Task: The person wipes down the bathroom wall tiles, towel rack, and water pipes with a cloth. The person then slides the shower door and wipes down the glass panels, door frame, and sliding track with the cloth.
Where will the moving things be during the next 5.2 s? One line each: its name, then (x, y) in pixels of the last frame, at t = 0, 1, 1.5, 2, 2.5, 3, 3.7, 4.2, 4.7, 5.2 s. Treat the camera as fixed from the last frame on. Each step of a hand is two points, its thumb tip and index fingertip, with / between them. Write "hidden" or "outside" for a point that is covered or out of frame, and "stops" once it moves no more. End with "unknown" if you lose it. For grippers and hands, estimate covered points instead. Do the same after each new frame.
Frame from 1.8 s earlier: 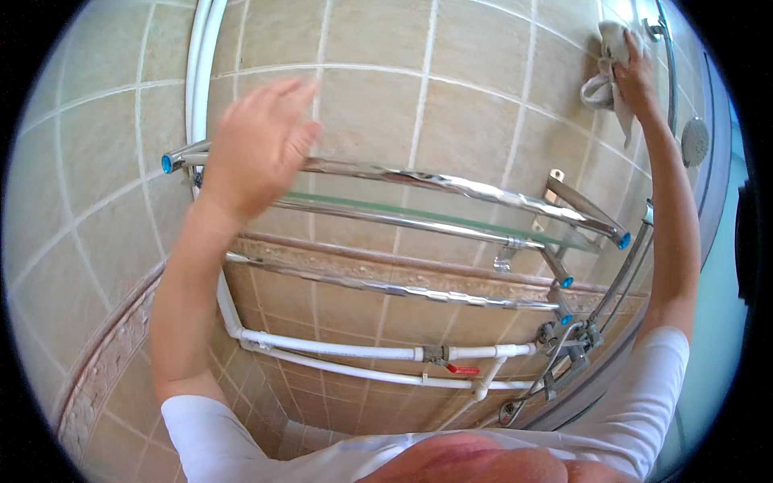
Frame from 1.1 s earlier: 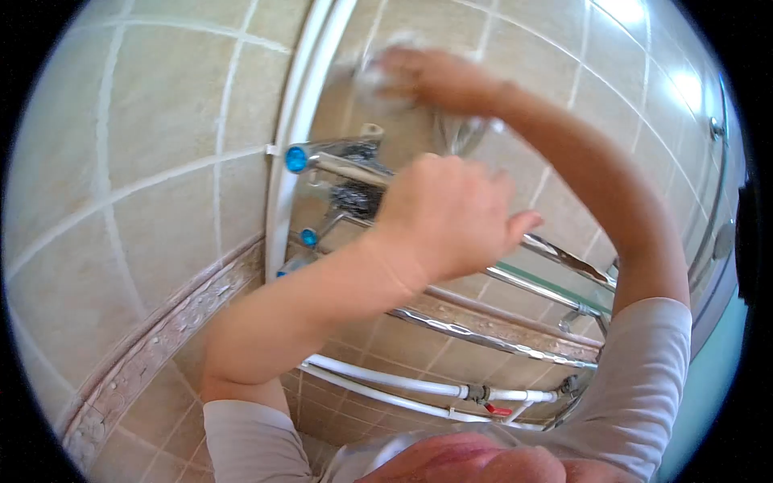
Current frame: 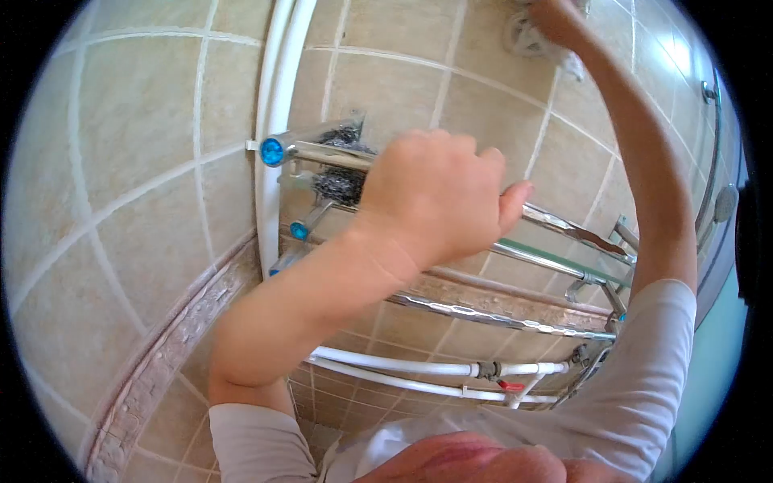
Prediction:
white cleaning cloth: (534, 36) (622, 140) (627, 125) (636, 192) (686, 177) (634, 194) (635, 165) (666, 207) (632, 259) (636, 274)
left hand: (512, 190)/(473, 181) (498, 158)/(462, 163) (609, 202)/(599, 169) (588, 192)/(570, 169) (574, 185)/(550, 168) (572, 182)/(543, 169) (578, 180)/(548, 169) (560, 165)/(528, 157) (551, 160)/(521, 151) (520, 149)/(496, 148)
right hand: (516, 14)/outside (613, 109)/(600, 82) (654, 147)/(646, 128) (664, 194)/(653, 185) (659, 149)/(680, 130) (650, 211)/(642, 192) (637, 139)/(652, 110) (677, 177)/(689, 163) (621, 263)/(629, 244) (637, 276)/(639, 256)

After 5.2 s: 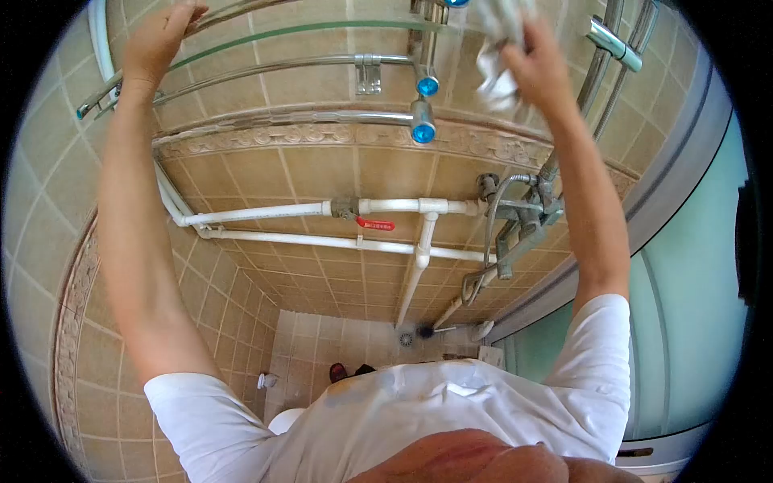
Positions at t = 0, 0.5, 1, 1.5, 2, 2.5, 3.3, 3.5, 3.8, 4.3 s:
white cleaning cloth: (501, 51) (501, 41) outside outside outside (160, 41) (112, 84) (106, 91) (98, 99) (66, 157)
left hand: (179, 11)/(196, 13) (189, 16)/(195, 14) (198, 18)/(195, 1) unknown
right hand: (504, 53)/(493, 23) (477, 5)/outside (540, 4)/outside unknown

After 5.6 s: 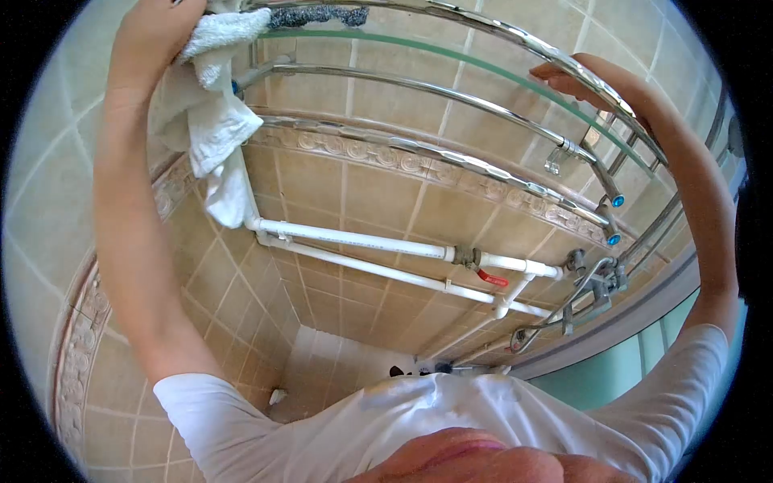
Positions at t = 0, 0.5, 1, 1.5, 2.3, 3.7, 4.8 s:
white cleaning cloth: (215, 103) (185, 99) (414, 21) (571, 41) (491, 25) (526, 52) (548, 40)
steel wool scrubber: (316, 16) (316, 16) (316, 16) (316, 16) outside outside (311, 14)
left hand: outside (130, 38)/(134, 10) unknown
right hand: (546, 88)/(535, 72) (560, 53)/(542, 39) unknown

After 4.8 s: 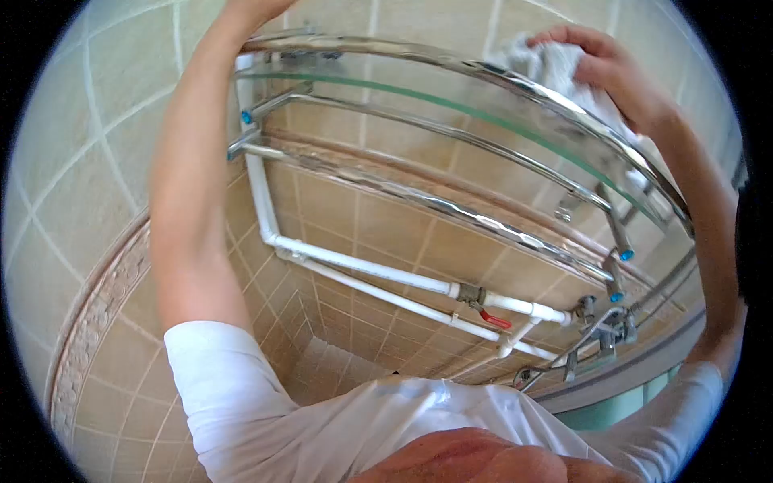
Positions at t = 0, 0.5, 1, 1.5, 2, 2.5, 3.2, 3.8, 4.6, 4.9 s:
white cleaning cloth: (556, 75) (583, 59) (642, 92) (534, 215) (549, 245) (557, 207) (480, 208) (573, 186) (546, 187) (464, 156)
left hand: outside (399, 18)/(437, 20) (477, 4)/outside (420, 272)/(565, 136) (543, 249)/(584, 237) (550, 196)/(582, 192) (486, 221)/(505, 191) (564, 193)/(564, 173) (559, 173)/(547, 156) (473, 134)/(460, 123)
right hand: (554, 67)/(532, 56) (628, 13)/outside unknown

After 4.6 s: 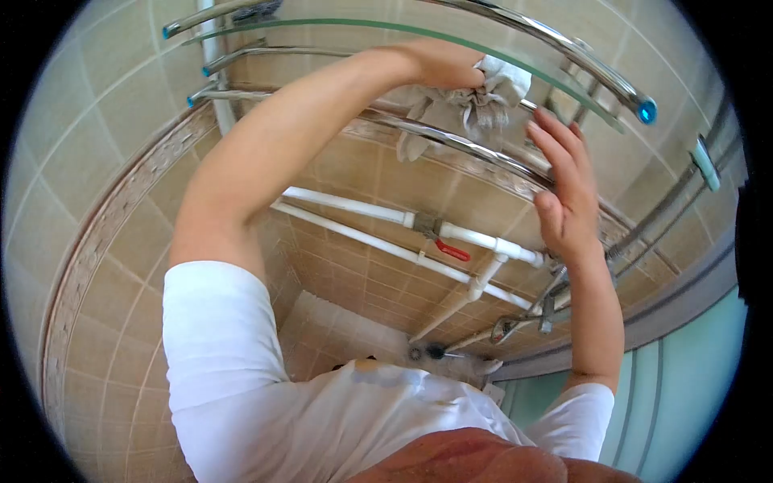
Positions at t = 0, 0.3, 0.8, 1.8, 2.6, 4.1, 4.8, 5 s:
white cleaning cloth: (477, 99) (388, 76) (279, 60) (288, 114) (231, 156) (388, 210) (530, 236) (528, 261)
left hand: (484, 80)/(478, 71) (389, 53)/(386, 50) (271, 52)/(274, 46) (273, 124)/(274, 90) (211, 167)/(200, 143) (390, 217)/(402, 202) (507, 234)/(528, 224) (517, 265)/(531, 265)
right hand: (532, 200)/(532, 127) (541, 194)/(534, 126) (539, 179)/(539, 126) (535, 162)/(524, 135) (534, 165)/(525, 143) (526, 164)/(528, 160) (583, 343)/(597, 309) (584, 373)/(589, 345)

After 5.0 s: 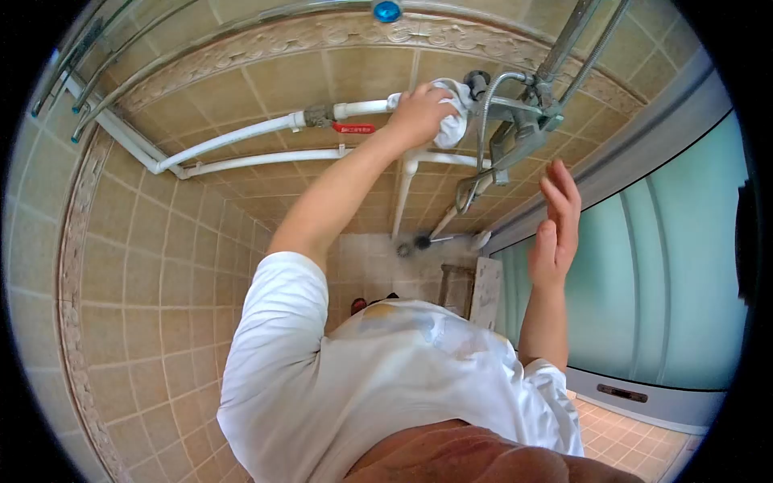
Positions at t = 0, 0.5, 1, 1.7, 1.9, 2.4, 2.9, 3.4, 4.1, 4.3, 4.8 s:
white cleaning cloth: (447, 111) (314, 100) (513, 41) (387, 66) (433, 89) (604, 107) (587, 18) (647, 66) (616, 108) (553, 114) (575, 109)
left hand: (436, 119)/(452, 114) (287, 94)/(295, 77) (492, 42)/(512, 37) (339, 52)/(345, 38) (399, 92)/(417, 69) (474, 98)/(477, 77) (451, 110)/(449, 101) stops
right hand: (547, 219)/(541, 180) (563, 237)/(558, 209) (570, 238)/(567, 215) (563, 259)/(561, 242) (541, 242)/(552, 203) (589, 100)/(617, 59) (550, 30)/outside (641, 18)/(636, 11) (613, 105)/(612, 97) (546, 125)/(557, 100) (573, 117)/(578, 98)

